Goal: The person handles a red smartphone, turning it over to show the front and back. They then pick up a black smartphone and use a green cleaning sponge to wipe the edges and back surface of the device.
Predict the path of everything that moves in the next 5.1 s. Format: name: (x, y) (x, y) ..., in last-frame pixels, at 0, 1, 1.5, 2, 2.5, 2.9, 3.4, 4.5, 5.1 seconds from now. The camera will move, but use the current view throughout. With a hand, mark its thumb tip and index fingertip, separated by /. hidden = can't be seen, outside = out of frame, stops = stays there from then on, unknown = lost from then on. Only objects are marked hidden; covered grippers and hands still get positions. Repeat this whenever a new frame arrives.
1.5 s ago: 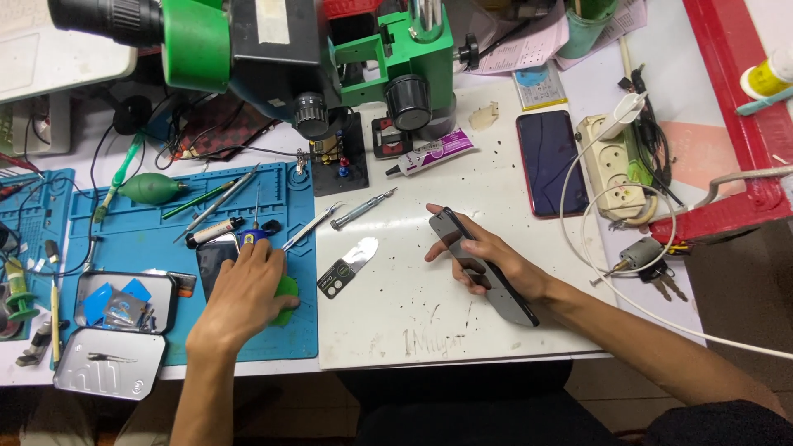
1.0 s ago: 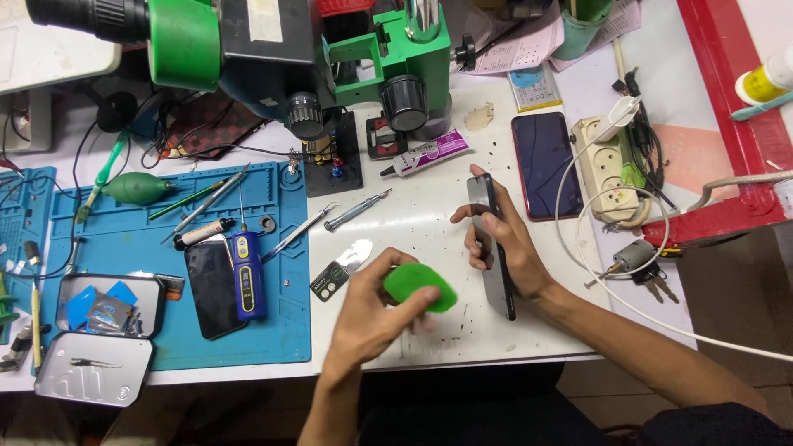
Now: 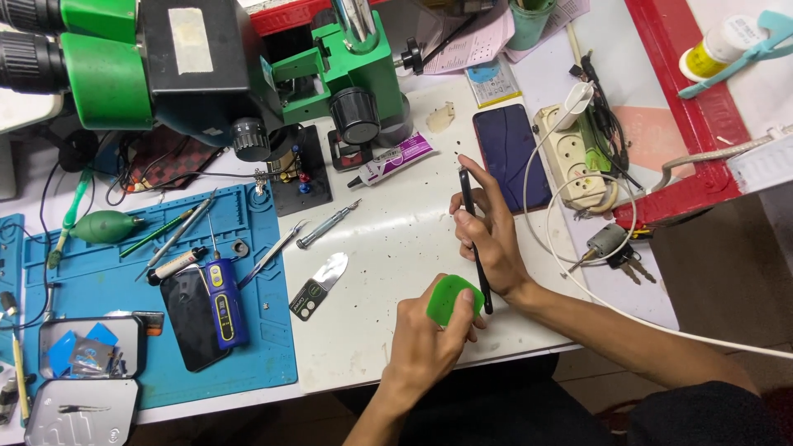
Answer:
black smartphone: (476, 240) (471, 247) (483, 236) (484, 237) (483, 237) (476, 250) (457, 279) (460, 255) (479, 237)
flat green plastic pry card: (454, 301) (451, 294) (469, 309) (459, 298) (458, 298) (429, 293) (367, 286) (395, 273) (458, 305)
left hand: (468, 292)/(473, 310) (467, 288)/(467, 317) (473, 296)/(475, 305) (469, 289)/(476, 307) (472, 290)/(477, 309) (436, 281)/(455, 296) (321, 353)/(390, 248) (402, 276)/(416, 235) (472, 292)/(469, 320)
right hand: (459, 215)/(461, 158) (453, 224)/(455, 164) (470, 212)/(482, 153) (470, 214)/(481, 155) (470, 216)/(480, 154) (458, 229)/(456, 167) (436, 277)/(394, 222) (442, 227)/(420, 186) (466, 210)/(466, 157)

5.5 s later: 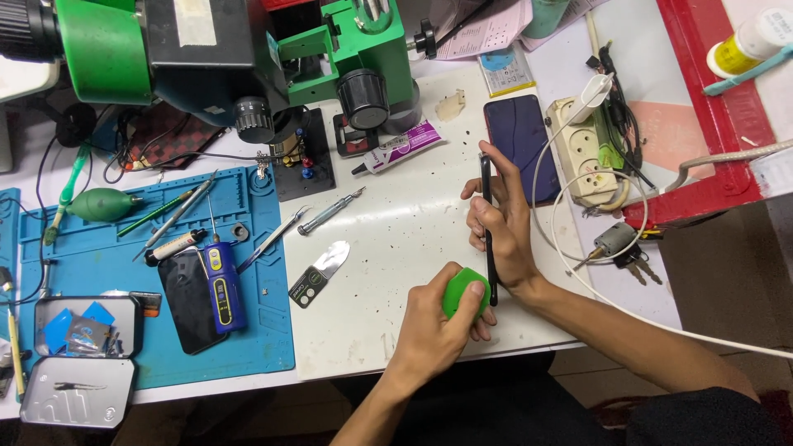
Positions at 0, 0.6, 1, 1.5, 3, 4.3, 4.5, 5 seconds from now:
black smartphone: (488, 229) (483, 223) (485, 222) (485, 222) (469, 245) (448, 276) (447, 276) (449, 283)
flat green plastic pry card: (465, 294) (464, 295) (465, 292) (464, 290) (456, 283) (403, 278) (406, 277) (400, 271)
left hand: (481, 282)/(479, 302) (477, 292)/(475, 301) (480, 288)/(478, 297) (481, 287)/(476, 300) (469, 275)/(459, 291) (411, 259)/(411, 277) (410, 255)/(413, 271) (404, 250)/(406, 263)
right hand: (475, 199)/(482, 146) (461, 213)/(485, 148) (464, 210)/(486, 144) (464, 210)/(484, 145) (464, 208)/(441, 161) (418, 270)/(396, 202) (418, 267)/(397, 205) (422, 276)/(395, 212)

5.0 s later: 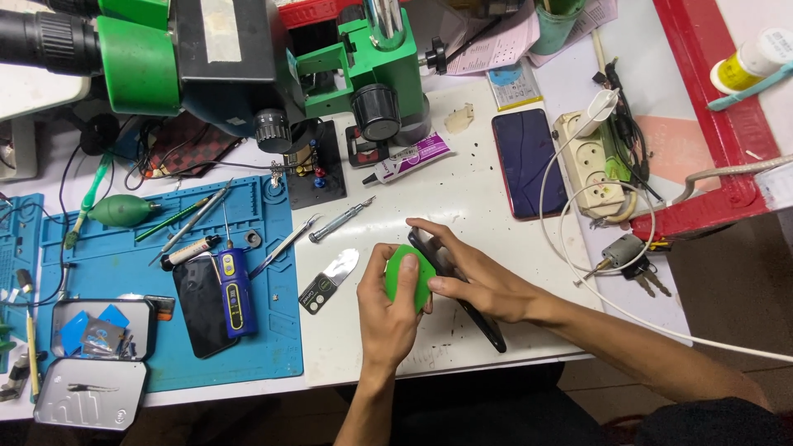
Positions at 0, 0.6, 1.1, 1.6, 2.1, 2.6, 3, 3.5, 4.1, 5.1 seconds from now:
black smartphone: (457, 290) (458, 292) (470, 288) (472, 283) (469, 278) (469, 275) (470, 274) (462, 279) (457, 288) (456, 286)
flat green plastic pry card: (410, 278) (404, 284) (372, 261) (393, 249) (398, 248) (394, 243) (397, 240) (396, 242) (388, 246) (376, 247)
left hand: (413, 257)/(416, 270) (406, 262)/(407, 270) (380, 261)/(384, 257) (389, 252)/(396, 252) (389, 245)/(392, 253) (390, 250)/(394, 251) (398, 249)/(399, 253) (391, 245)/(395, 247) (388, 256)/(387, 258) (389, 241)/(389, 249)
right hand: (432, 283)/(405, 220) (427, 279)/(403, 232) (435, 274)/(401, 262) (437, 267)/(402, 271) (423, 257)/(418, 295) (429, 250)/(399, 269) (436, 240)/(402, 259) (433, 264)/(413, 282) (435, 274)/(411, 294) (442, 277)/(400, 281)

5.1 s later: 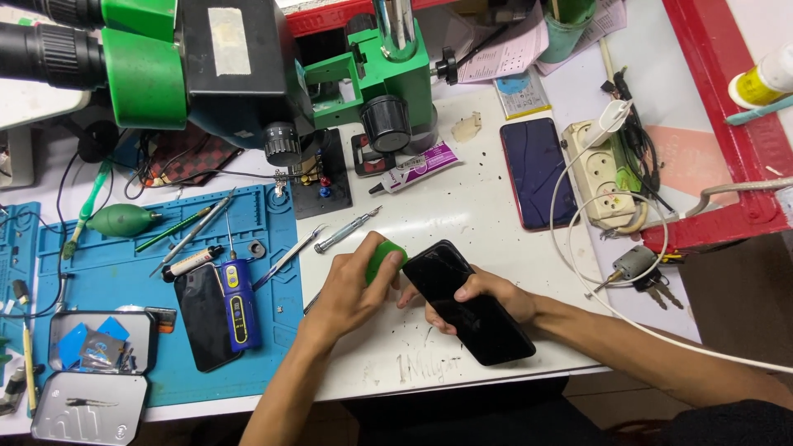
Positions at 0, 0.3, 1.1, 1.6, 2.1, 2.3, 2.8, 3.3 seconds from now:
left hand: (399, 257)/(399, 264) (396, 264)/(395, 273) (400, 257)/(401, 262) (399, 264)/(399, 263) (395, 261)/(393, 271) (395, 271)/(394, 280) (385, 268)/(388, 268) (395, 270)/(395, 267)
right hand: (455, 295)/(411, 298) (458, 310)/(407, 307) (464, 310)/(409, 306) (467, 311)/(413, 309) (452, 310)/(392, 266) (451, 307)/(397, 255) (464, 314)/(408, 252) (457, 313)/(403, 253)

